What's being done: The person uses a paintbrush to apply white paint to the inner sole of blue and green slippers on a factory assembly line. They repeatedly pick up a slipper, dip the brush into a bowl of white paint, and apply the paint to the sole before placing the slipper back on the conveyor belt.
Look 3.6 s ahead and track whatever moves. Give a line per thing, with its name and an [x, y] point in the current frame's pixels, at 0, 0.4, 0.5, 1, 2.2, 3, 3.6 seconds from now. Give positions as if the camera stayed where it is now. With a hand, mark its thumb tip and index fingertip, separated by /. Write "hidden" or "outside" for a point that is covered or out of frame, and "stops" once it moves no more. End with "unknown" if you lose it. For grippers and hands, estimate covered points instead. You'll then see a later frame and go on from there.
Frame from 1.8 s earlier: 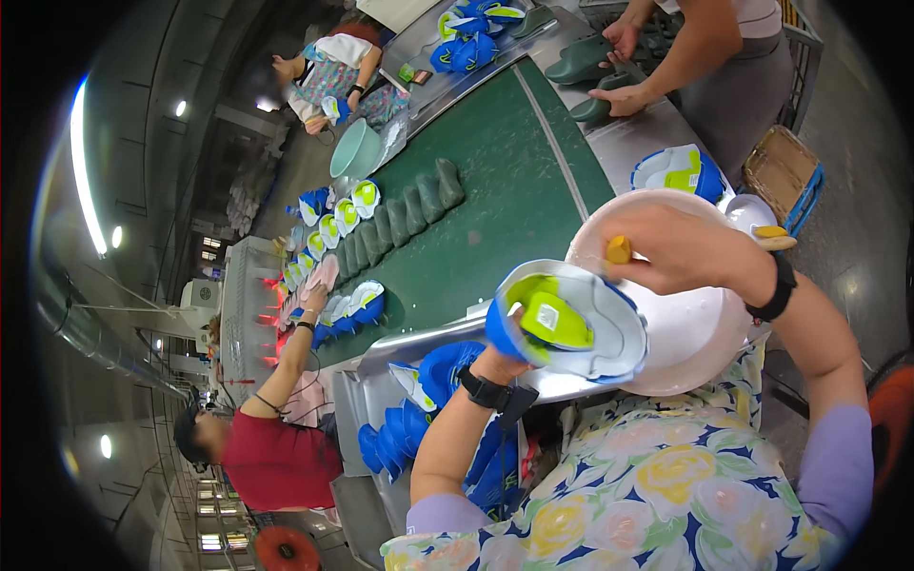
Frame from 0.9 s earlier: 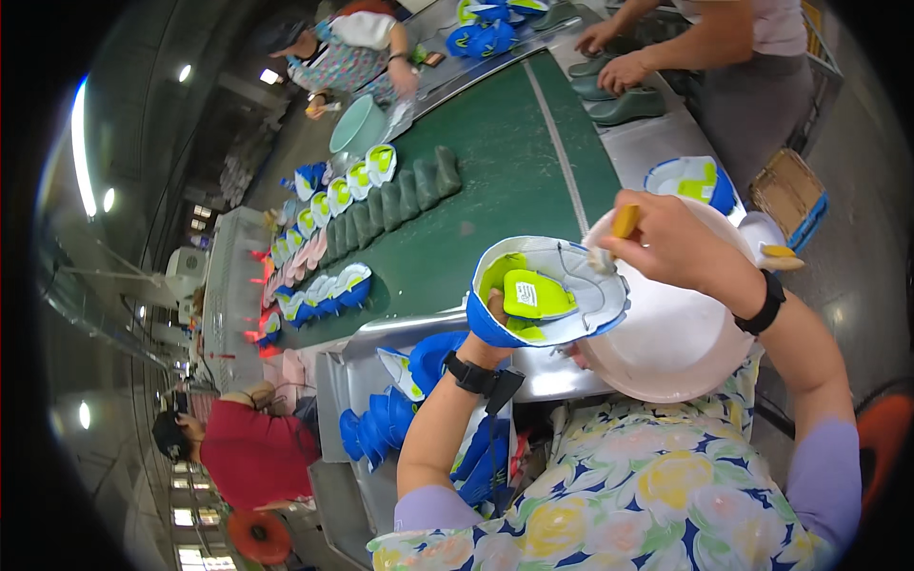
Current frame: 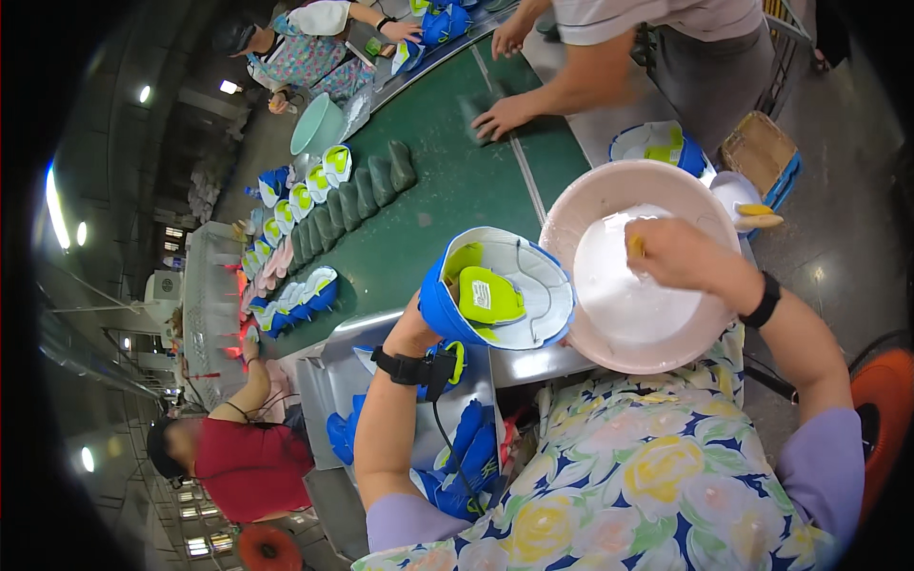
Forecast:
yellow-handled paintbrush: [636, 250] [659, 230] [669, 219] [659, 230] [623, 289] [633, 204] [630, 225]
blue and green shoe upper: [496, 290] [563, 280] [553, 279] [377, 247] [336, 272] stops
blue and green shoe upper: [415, 355] [415, 355] [415, 355] [415, 355] [406, 348] [527, 241] [516, 255]
left hand: [465, 280]/[475, 255] [521, 274]/[544, 230] [514, 262]/[537, 232] [370, 261]/[370, 252] [413, 343]/[392, 319] [486, 243]/[501, 214] [500, 251]/[493, 223]
right hand: [634, 261]/[637, 250] [653, 257]/[664, 240] [660, 233]/[671, 219] [665, 218]/[669, 215] [624, 298]/[628, 288] [624, 200]/[636, 205] [619, 237]/[615, 221]

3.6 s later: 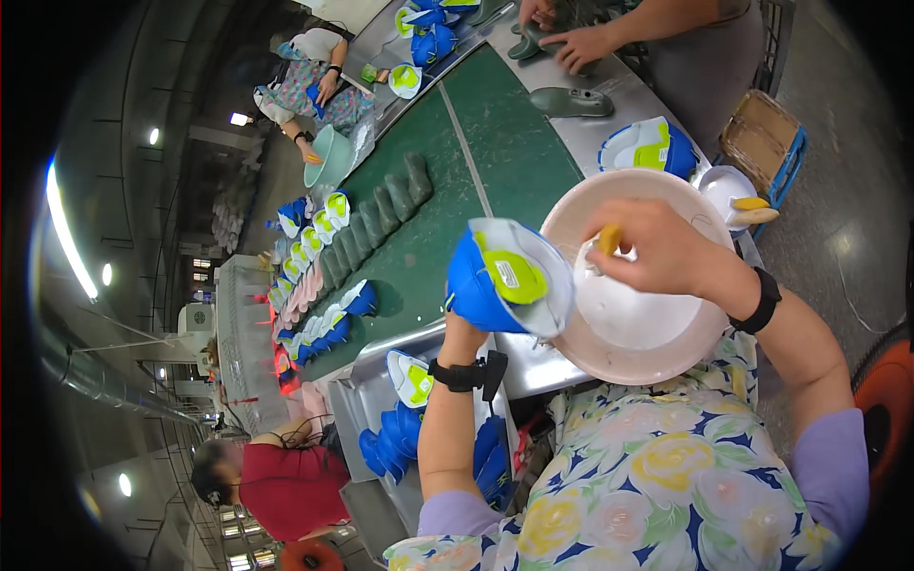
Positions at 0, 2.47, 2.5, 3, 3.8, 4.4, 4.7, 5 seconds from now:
yellow-handled paintbrush: [606, 244] [603, 239] [597, 238] [622, 256] [599, 294] [588, 205] [609, 244] [626, 233]
blue and green shoe upper: [508, 278] [371, 302] [358, 319] [365, 303] stops
blue and green shoe upper: [411, 378] [411, 378] [411, 378] [411, 368] [468, 366] [505, 295] [526, 259] [512, 259]
left hand: [498, 273]/[490, 246] [355, 331]/[341, 329] [345, 344]/[331, 345] [413, 384]/[397, 379] [467, 385]/[477, 368] [472, 284]/[477, 266] [504, 273]/[474, 252] [473, 257]/[473, 237]
right hand: [596, 256]/[590, 241] [600, 221]/[606, 219] [597, 222]/[604, 220] [622, 246]/[628, 241] [600, 307]/[601, 296] [576, 220]/[592, 206] [595, 246]/[607, 252] [618, 244]/[625, 230]

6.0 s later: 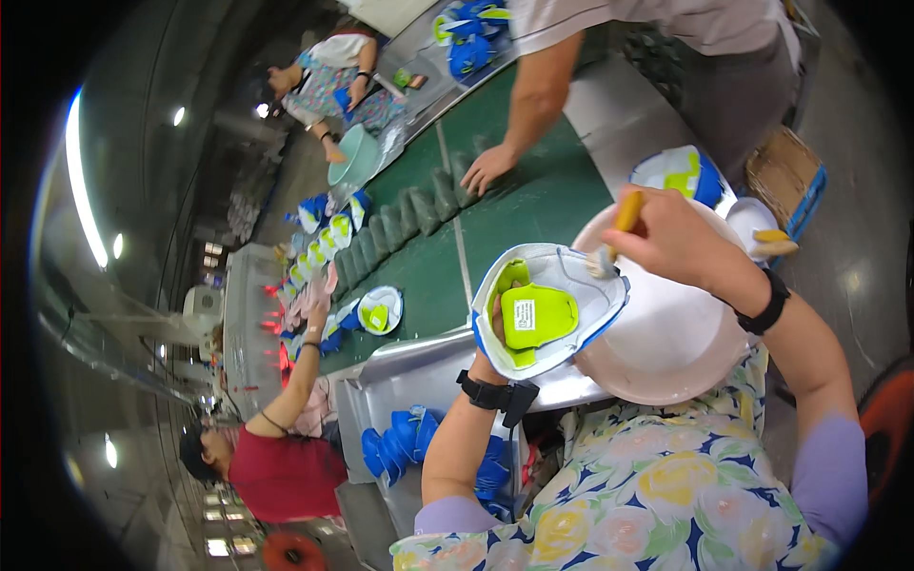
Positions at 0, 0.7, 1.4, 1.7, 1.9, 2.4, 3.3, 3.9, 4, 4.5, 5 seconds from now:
yellow-handled paintbrush: [618, 228] [626, 250] [657, 230] [667, 226] [685, 222] [667, 263] [662, 285] [650, 227] [655, 240] [660, 238] [638, 241]
blue and green shoe upper: [546, 307] [398, 276] [398, 279] [381, 280] [367, 299] stops
blue and green shoe upper: hidden hidden hidden hidden hidden [420, 422] [473, 354] [550, 283] [561, 274] [559, 289] [587, 303]
left hand: [497, 296]/[527, 279] [419, 292]/[404, 284] [398, 284]/[396, 294] [397, 291]/[396, 300] [358, 307]/[341, 328] [428, 417]/[409, 406] [468, 363]/[459, 335] [512, 285]/[506, 260] [518, 281]/[504, 253] [521, 269]/[545, 258] [532, 286]/[564, 265]
right hand: [612, 239]/[628, 225] [631, 240]/[634, 236] [658, 212]/[665, 208] [668, 210]/[675, 209] [689, 203]/[693, 205] [674, 251]/[676, 245] [664, 302]/[668, 289] [641, 234]/[655, 235] [645, 242]/[658, 252] [657, 249]/[662, 233] [634, 260]/[637, 244]

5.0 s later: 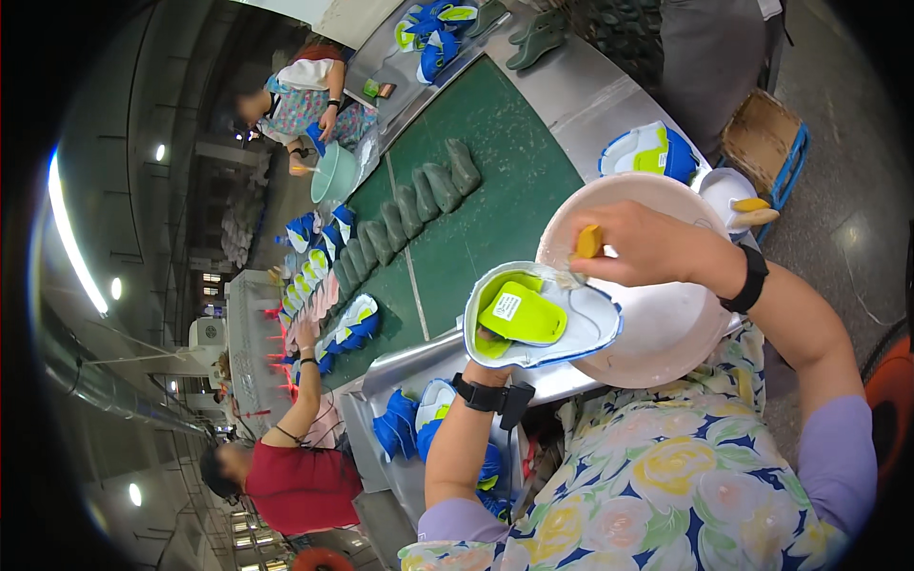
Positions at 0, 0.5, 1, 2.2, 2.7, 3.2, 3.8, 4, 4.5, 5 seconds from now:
yellow-handled paintbrush: [586, 247] [598, 255] [593, 234] [590, 292] [601, 321] [571, 229] [612, 250] [617, 236] [593, 243] [596, 224]
blue and green shoe upper: [541, 314] [523, 317] [405, 291] [377, 315] stops
blue and green shoe upper: hidden hidden [469, 438] [449, 362] [477, 388] [526, 318] [521, 277] [537, 309] [562, 318] [526, 298]
left hand: [490, 301]/[523, 274] [485, 293]/[503, 276] [411, 309]/[400, 299] [486, 369]/[480, 348] [484, 392]/[488, 367] [492, 302]/[501, 286] [499, 284]/[468, 266] [496, 283]/[514, 269] [515, 285]/[546, 271] [474, 286]/[503, 264]
right hand: [583, 267]/[586, 250] [603, 271]/[602, 255] [594, 227]/[597, 219] [595, 306]/[599, 294] [609, 328]/[603, 320] [575, 247]/[578, 224] [598, 258]/[607, 259] [613, 247]/[613, 230] [595, 261]/[596, 243] [597, 237]/[605, 221]

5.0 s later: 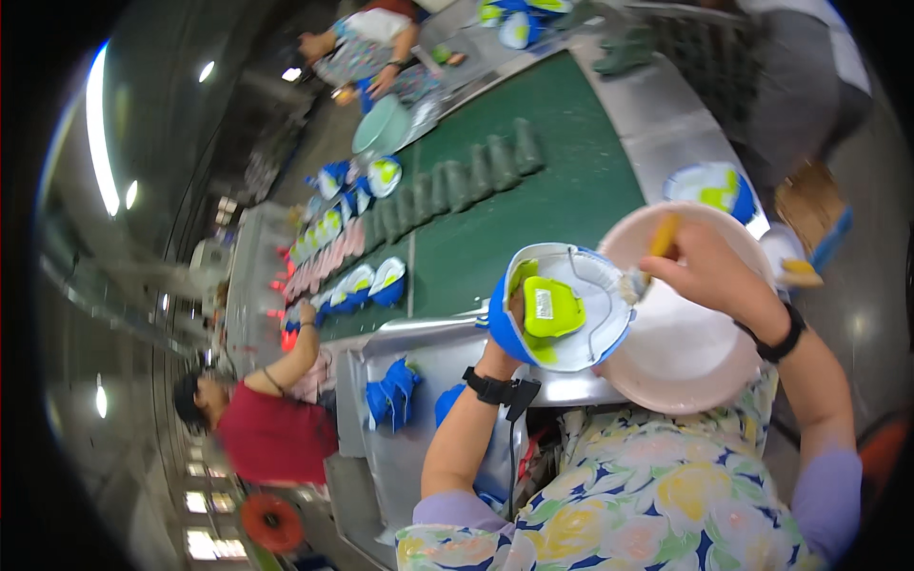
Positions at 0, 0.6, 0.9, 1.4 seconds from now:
yellow-handled paintbrush: [651, 254] [674, 279] [685, 283] [706, 296]
blue and green shoe upper: [560, 307] [412, 292] [411, 289] [410, 280]
left hand: [510, 281]/[545, 266] [398, 298]/[374, 301] [385, 322]/[384, 320] [420, 291]/[413, 281]
right hand: [650, 267]/[660, 253] [676, 275]/[681, 266] [685, 280]/[690, 273] [707, 292]/[711, 284]

